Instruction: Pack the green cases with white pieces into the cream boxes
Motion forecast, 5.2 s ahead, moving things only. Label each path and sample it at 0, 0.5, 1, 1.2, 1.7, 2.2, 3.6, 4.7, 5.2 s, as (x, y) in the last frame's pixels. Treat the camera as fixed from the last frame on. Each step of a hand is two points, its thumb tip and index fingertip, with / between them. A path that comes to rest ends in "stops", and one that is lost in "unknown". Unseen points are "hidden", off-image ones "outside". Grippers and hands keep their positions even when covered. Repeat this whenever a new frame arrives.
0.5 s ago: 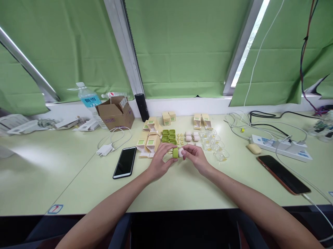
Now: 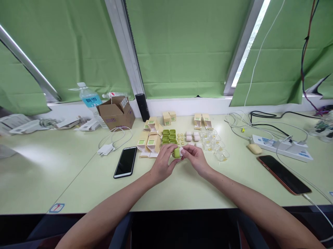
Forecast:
green case: (176, 153) (176, 152) (170, 148) (173, 152) (173, 152) (173, 153) (172, 148) (169, 146) (165, 144)
white rounded piece: (182, 151) (181, 152) (175, 150) (176, 157) (176, 155) (176, 155) (176, 149) (173, 146) (170, 143)
clear plastic cover: (222, 156) (222, 156) (222, 156) (222, 156) (222, 156) (222, 156) (222, 156) (215, 154) (183, 143)
left hand: (179, 158)/(179, 147) (177, 157)/(178, 145) (174, 153)/(173, 141) (178, 155)/(179, 145) (178, 155)/(179, 146) (182, 158)/(180, 145) (175, 155)/(175, 143) (174, 152)/(169, 141) (171, 149)/(166, 138)
right hand: (180, 151)/(180, 151) (180, 151)/(178, 153) (180, 158)/(178, 149) (180, 158)/(175, 151) (180, 158)/(173, 151) (180, 158)/(173, 149) (181, 156)/(180, 144) (221, 159)/(221, 162) (180, 148)/(185, 138)

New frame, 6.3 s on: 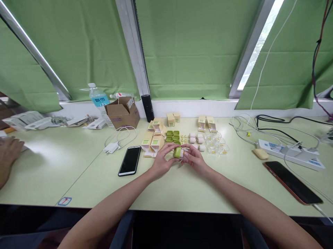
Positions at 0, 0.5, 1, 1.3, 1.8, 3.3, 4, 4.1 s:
green case: (177, 152) (182, 150) (181, 150) (179, 150) (182, 153) (182, 158) stops
clear plastic cover: (185, 154) (183, 157) (181, 157) (179, 155) (182, 158) (182, 163) stops
cream box with green label: (202, 123) (202, 123) (202, 123) (202, 123) (202, 123) (202, 121) (180, 122) (175, 125)
left hand: (180, 158)/(181, 147) (180, 157)/(177, 143) (181, 156)/(178, 149) (178, 152)/(177, 147) (181, 157)/(180, 151) (177, 155)/(179, 149) (171, 147)/(169, 139) (171, 146)/(167, 137)
right hand: (184, 153)/(182, 147) (186, 154)/(184, 145) (180, 156)/(184, 147) (181, 154)/(183, 147) (182, 157)/(183, 151) (200, 127)/(201, 128) (188, 145)/(190, 127) (186, 151)/(187, 132)

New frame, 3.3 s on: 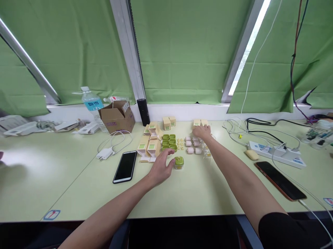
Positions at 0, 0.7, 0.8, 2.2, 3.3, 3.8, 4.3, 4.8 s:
cream box with green label: (197, 124) (176, 127) (172, 130) (182, 143) (184, 142) (181, 142) stops
left hand: (174, 159)/(175, 153) (168, 151)/(166, 143) (168, 150)/(164, 142) (180, 157)/(179, 143) (184, 169)/(179, 140) (180, 157)/(177, 144) (180, 156)/(177, 147) (180, 157)/(177, 148)
right hand: (195, 131)/(196, 131) (185, 148)/(186, 131) (183, 155)/(183, 136) (185, 156)/(183, 144) (188, 151)/(185, 142) (187, 156)/(182, 144) stops

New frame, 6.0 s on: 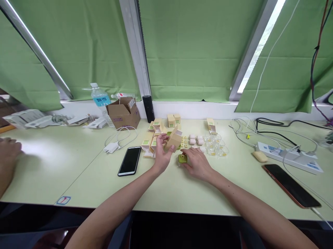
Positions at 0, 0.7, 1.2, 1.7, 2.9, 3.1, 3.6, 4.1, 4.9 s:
green case: (183, 158) (203, 140) (198, 144) (189, 151) (184, 157) (183, 158) hidden hidden hidden
white rounded piece: hidden (198, 139) (192, 144) hidden hidden hidden hidden hidden hidden
clear plastic cover: (182, 164) (197, 140) (191, 145) (184, 152) hidden hidden hidden hidden hidden
cream box with green label: (174, 140) (186, 157) (186, 159) (186, 160) (184, 159) stops
left hand: (175, 145)/(166, 135) (186, 161)/(183, 145) (183, 157)/(187, 150) (180, 157)/(184, 143) (180, 157)/(183, 143) (178, 152)/(182, 145) (183, 155)/(180, 147) (183, 157)/(182, 153) (180, 157)/(179, 159)
right hand: (184, 163)/(181, 152) (201, 143)/(205, 135) (196, 151)/(201, 142) (188, 157)/(189, 148) (191, 149)/(188, 150) (192, 149)/(192, 144) (187, 155)/(187, 147) (188, 156)/(187, 153) (189, 157)/(188, 160)

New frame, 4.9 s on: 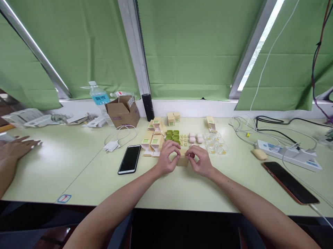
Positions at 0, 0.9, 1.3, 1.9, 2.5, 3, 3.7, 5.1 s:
cream box with green label: (183, 158) (183, 158) (183, 158) (182, 157) (182, 157) (181, 158) (185, 125) (178, 119)
left hand: (179, 155)/(179, 157) (179, 156)/(179, 158) (179, 156)/(180, 158) (176, 153)/(181, 152) (172, 148)/(175, 148) (176, 153)/(180, 146) (182, 127)/(187, 119) (173, 154)/(176, 156)
right hand: (188, 156)/(187, 158) (188, 155)/(187, 158) (188, 156)/(187, 160) (189, 159)/(187, 164) (192, 152)/(192, 155) (193, 152)/(193, 156) (182, 173)/(186, 176) (177, 127)/(178, 125)

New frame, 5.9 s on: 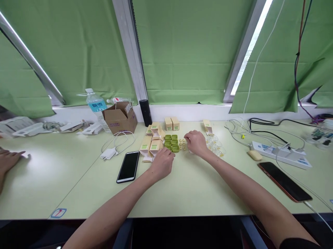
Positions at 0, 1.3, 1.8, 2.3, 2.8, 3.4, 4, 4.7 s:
green case: (175, 149) (167, 147) (174, 147) (177, 152) (179, 153) (181, 156) (182, 158) (182, 159)
small yellow ring piece: (185, 142) (184, 143) (188, 151) (187, 152) (185, 152) (184, 156) hidden hidden
left hand: (172, 159)/(174, 161) (169, 147)/(168, 145) (176, 150)/(172, 142) (174, 150)/(178, 143) (176, 151)/(180, 146) (179, 154)/(182, 148) (182, 158)/(184, 151) (183, 159)/(185, 152)
right hand: (188, 138)/(185, 140) (186, 144)/(183, 146) (190, 148)/(189, 149) (188, 151)/(187, 148) (186, 154)/(185, 153) (186, 157)/(181, 157) (186, 157)/(182, 161) (183, 159)/(183, 164)

